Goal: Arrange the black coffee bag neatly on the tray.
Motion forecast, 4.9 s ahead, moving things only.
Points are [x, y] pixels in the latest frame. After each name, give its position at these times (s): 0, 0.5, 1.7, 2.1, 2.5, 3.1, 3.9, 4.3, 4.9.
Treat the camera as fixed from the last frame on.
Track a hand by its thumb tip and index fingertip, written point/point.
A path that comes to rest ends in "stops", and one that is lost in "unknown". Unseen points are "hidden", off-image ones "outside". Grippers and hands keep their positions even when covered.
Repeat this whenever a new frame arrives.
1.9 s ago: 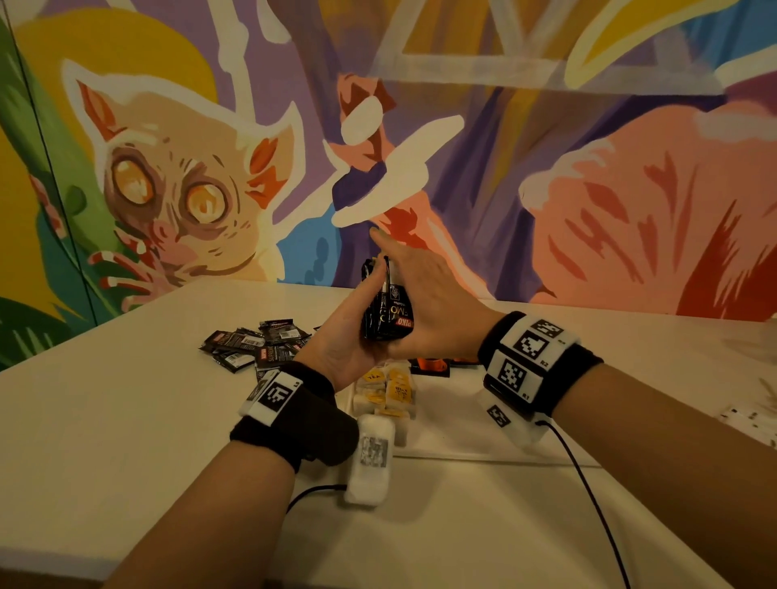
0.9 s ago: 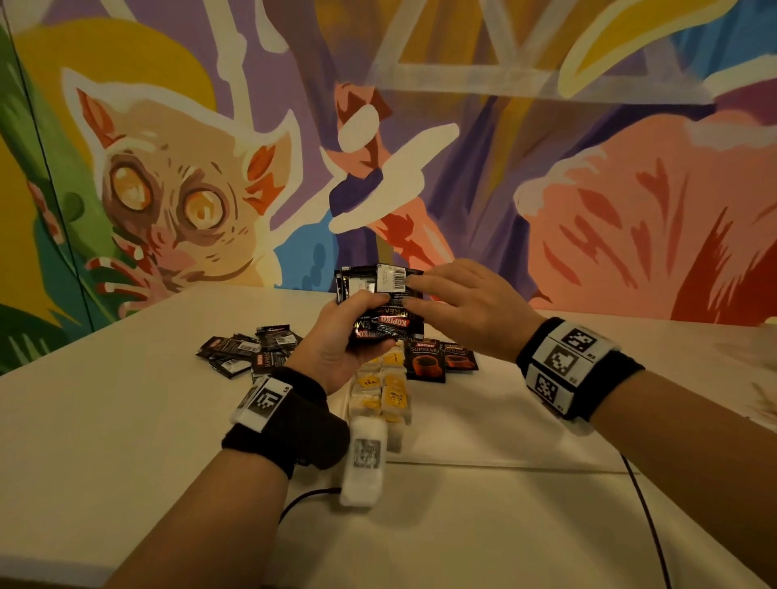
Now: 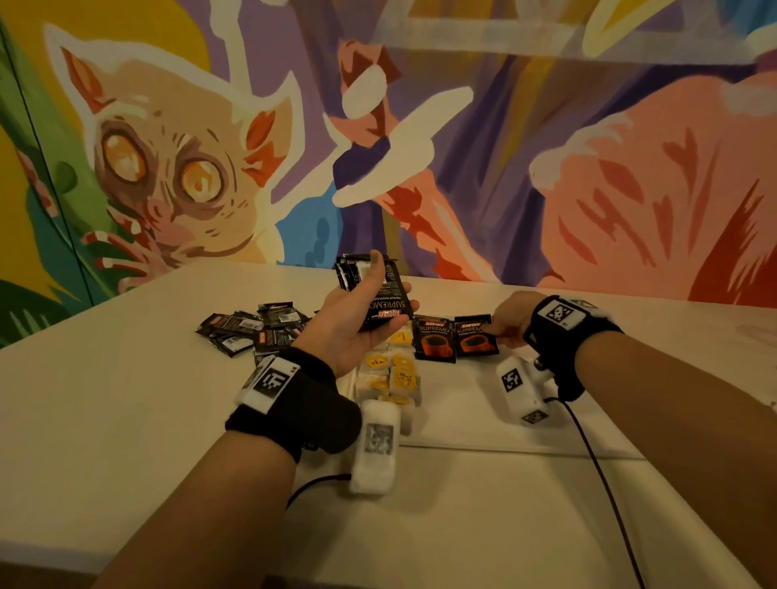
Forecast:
stack of black coffee sachets: [374, 289] [390, 293] [384, 284] [379, 300] [387, 298] [383, 293] [385, 298] [382, 299] [375, 285]
black coffee sachet: [476, 309] [473, 340] [473, 340] hidden hidden hidden hidden hidden hidden
black coffee sachet: hidden hidden [447, 293] [475, 338] [475, 344] [480, 362] stops
black coffee sachet: hidden hidden hidden hidden hidden [419, 295] [439, 358] stops
left hand: [378, 251]/[408, 282] [401, 293]/[407, 292] [414, 284]/[414, 282] [395, 279]/[402, 291] [400, 300]/[413, 295] [424, 305]/[421, 295] [400, 294]/[404, 297] [419, 297]/[417, 298] [418, 302]/[411, 288]

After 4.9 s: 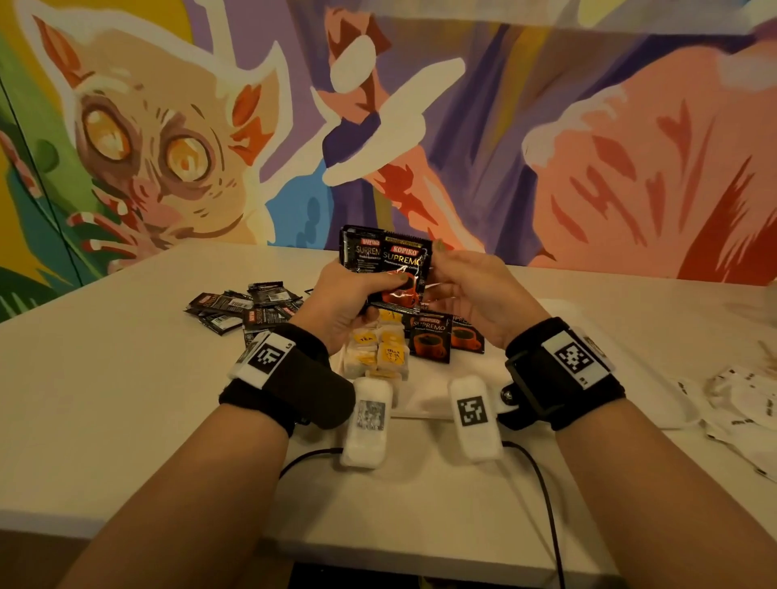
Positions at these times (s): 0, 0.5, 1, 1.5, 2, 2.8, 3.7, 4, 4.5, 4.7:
stack of black coffee sachets: [362, 261] [371, 275] [376, 281] [375, 278] [376, 279] [371, 275] [376, 276] [366, 257] [349, 252] [356, 258]
black coffee sachet: [402, 271] [468, 344] [466, 338] [467, 348] [465, 343] [459, 335] stops
black coffee sachet: hidden hidden hidden hidden hidden hidden [391, 278] [396, 258] [401, 262] [411, 269]
left hand: [405, 278]/[398, 264] [386, 272]/[398, 280] [391, 280]/[400, 286] [391, 274]/[400, 284] [392, 275]/[402, 283] [387, 270]/[395, 275] [403, 279]/[401, 270] [383, 232]/[402, 258] [386, 265]/[383, 259] [390, 262]/[390, 265]
right hand: [426, 254]/[419, 267] [488, 338]/[486, 338] [481, 323]/[485, 322] [432, 348]/[428, 351] [476, 325]/[454, 327] [471, 307]/[485, 301] [406, 248]/[406, 262] [421, 249]/[406, 232] [439, 221]/[413, 241] [430, 270]/[434, 266]

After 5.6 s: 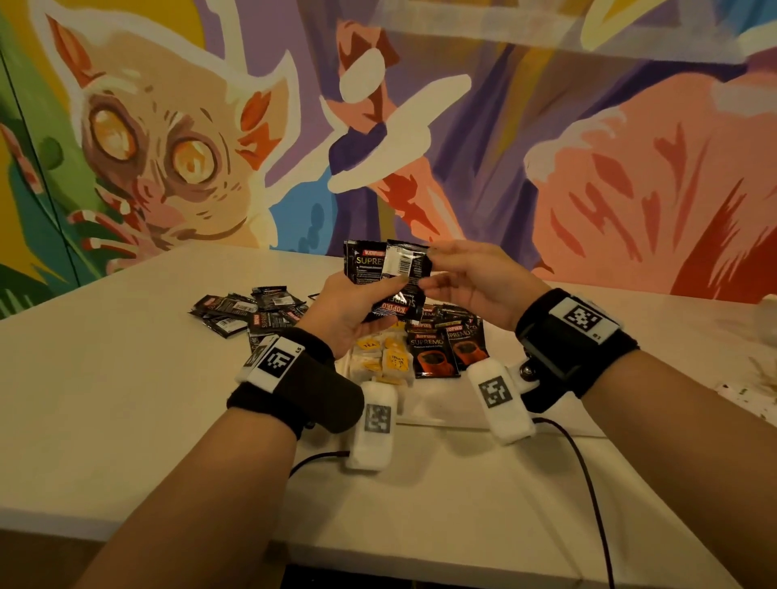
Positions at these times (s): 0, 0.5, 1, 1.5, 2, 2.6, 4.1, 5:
stack of black coffee sachets: [367, 273] [358, 255] [379, 275] [388, 279] [387, 264] [375, 270] hidden hidden
black coffee sachet: [403, 279] [418, 275] [481, 341] [481, 360] [481, 360] [481, 360] hidden hidden
black coffee sachet: hidden hidden hidden [419, 285] [421, 270] [445, 352] [438, 367] [438, 367]
bunch of black coffee sachets: [251, 312] [251, 312] [251, 312] [251, 312] [251, 312] [251, 312] [251, 312] [239, 332]
left hand: [404, 273]/[399, 269] [400, 268]/[395, 256] [382, 276]/[393, 271] [416, 296]/[423, 280] [413, 263]/[423, 258] [372, 251]/[400, 257] [330, 225]/[337, 227] [212, 323]/[219, 326]
right hand: [426, 251]/[417, 252] [433, 261]/[435, 240] [508, 337]/[495, 330] [450, 278]/[447, 280] [410, 252]/[406, 260] [450, 343]/[448, 335] [446, 311]/[458, 294] [289, 333]/[294, 325]

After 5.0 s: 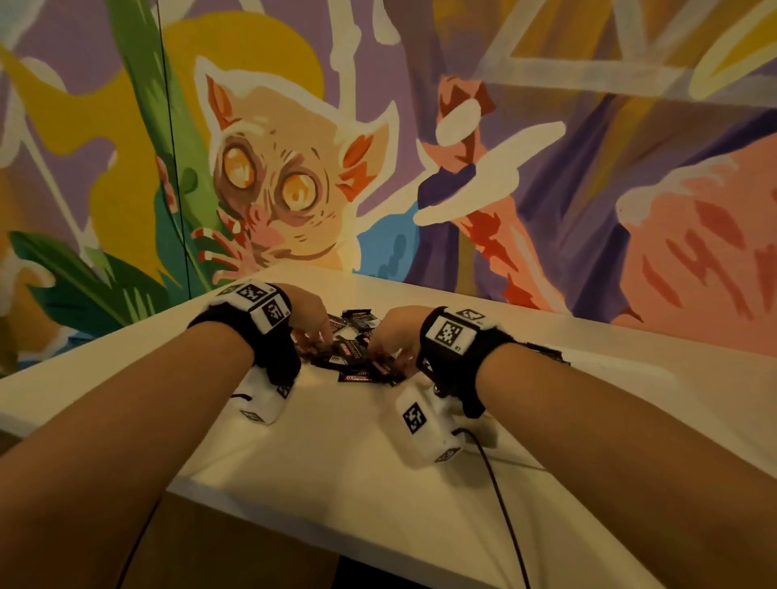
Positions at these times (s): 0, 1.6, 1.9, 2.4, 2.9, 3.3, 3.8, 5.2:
bunch of black coffee sachets: [347, 349] [362, 335] [410, 280] [538, 282] [517, 290] [514, 297] [525, 290] [523, 297]
left hand: [318, 338]/[320, 340] [362, 324]/[356, 331] [411, 268]/[420, 270] [530, 270]/[552, 271] [503, 280]/[521, 276] [508, 283]/[526, 279] [506, 253]/[526, 256] [517, 288]/[519, 275]
right hand: [387, 354]/[388, 348] [359, 336]/[367, 331] [396, 282]/[413, 258] [533, 266]/[547, 260] [525, 257]/[524, 242] [502, 338]/[476, 249] [494, 331]/[485, 242] [543, 302]/[527, 281]

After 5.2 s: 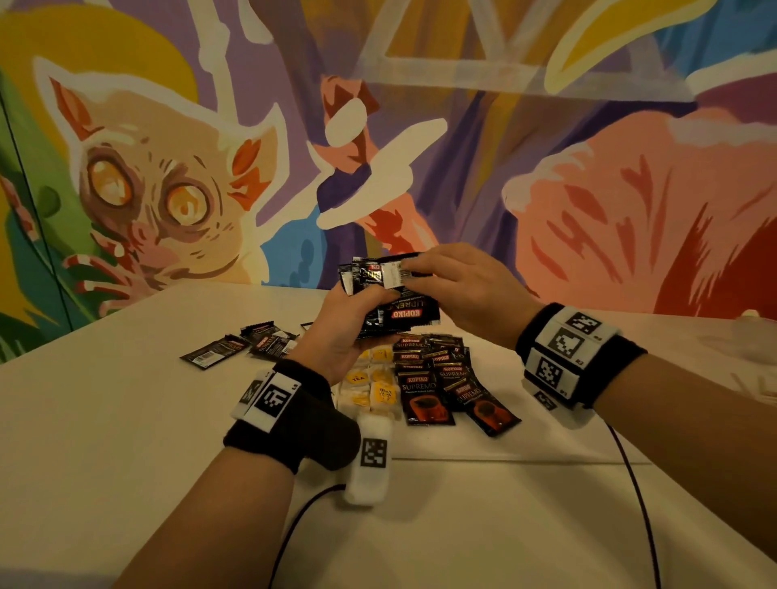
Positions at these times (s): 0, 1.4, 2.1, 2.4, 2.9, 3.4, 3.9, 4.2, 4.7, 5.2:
bunch of black coffee sachets: [384, 295] [399, 312] [400, 330] [403, 343] [399, 338] [399, 330] [382, 317] [382, 318] [397, 322] [411, 328]
black coffee sachet: [410, 291] [434, 423] stops
black coffee sachet: hidden [435, 307] [496, 378] [503, 422] [486, 409] [470, 402] [470, 402] [470, 402] [470, 402] hidden
black coffee sachet: hidden hidden hidden hidden hidden hidden [431, 312] [439, 328] [469, 360] [475, 420]
left hand: [393, 285]/[396, 272] [433, 310]/[438, 309] [429, 318]/[425, 329] [430, 333]/[425, 343] [426, 327]/[423, 337] [409, 321]/[417, 322] [408, 279]/[421, 309] [419, 317]/[416, 312] [421, 311]/[421, 313] [435, 333]/[438, 319]
right hand: [416, 297]/[402, 277] [437, 339]/[432, 314] [493, 369]/[487, 364] [489, 408]/[505, 406] [477, 407]/[490, 402] [472, 367]/[480, 366] [453, 311]/[452, 300] [475, 326]/[457, 321] [479, 353]/[469, 336] [476, 344]/[468, 333]

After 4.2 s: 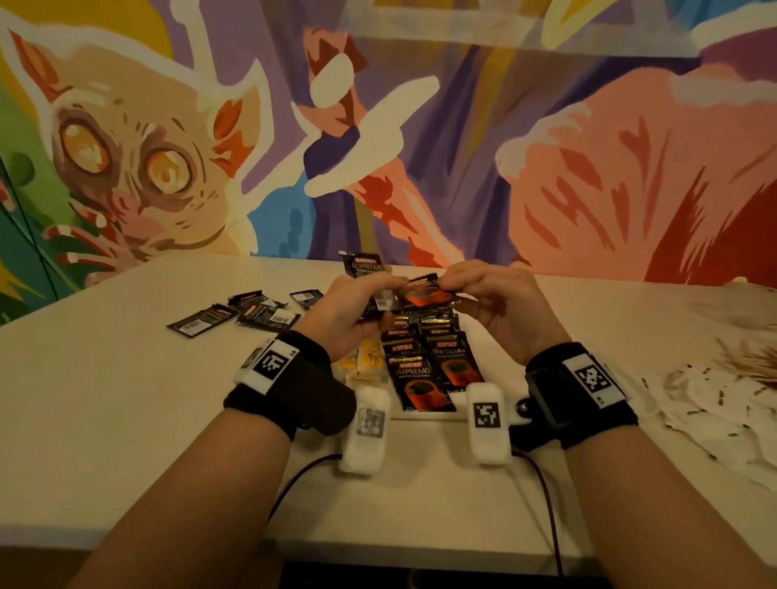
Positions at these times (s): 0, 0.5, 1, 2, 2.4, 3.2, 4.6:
bunch of black coffee sachets: [368, 282] [383, 286] [397, 292] [389, 278] [395, 313] [398, 290] hidden
black coffee sachet: [426, 293] [456, 325] [462, 384] stops
black coffee sachet: hidden hidden [418, 294] [445, 283] [429, 350] [412, 385] [412, 385]
left hand: [405, 280]/[402, 276] [407, 274]/[408, 277] [422, 297]/[424, 282] [431, 286]/[421, 286] [406, 351]/[390, 321] [408, 262]/[421, 289] [400, 345]/[462, 379]
right hand: [461, 289]/[442, 283] [466, 317]/[456, 301] [463, 308]/[455, 298] [457, 286]/[452, 283] [446, 331]/[452, 327] [447, 301]/[444, 295] [502, 327]/[502, 323]

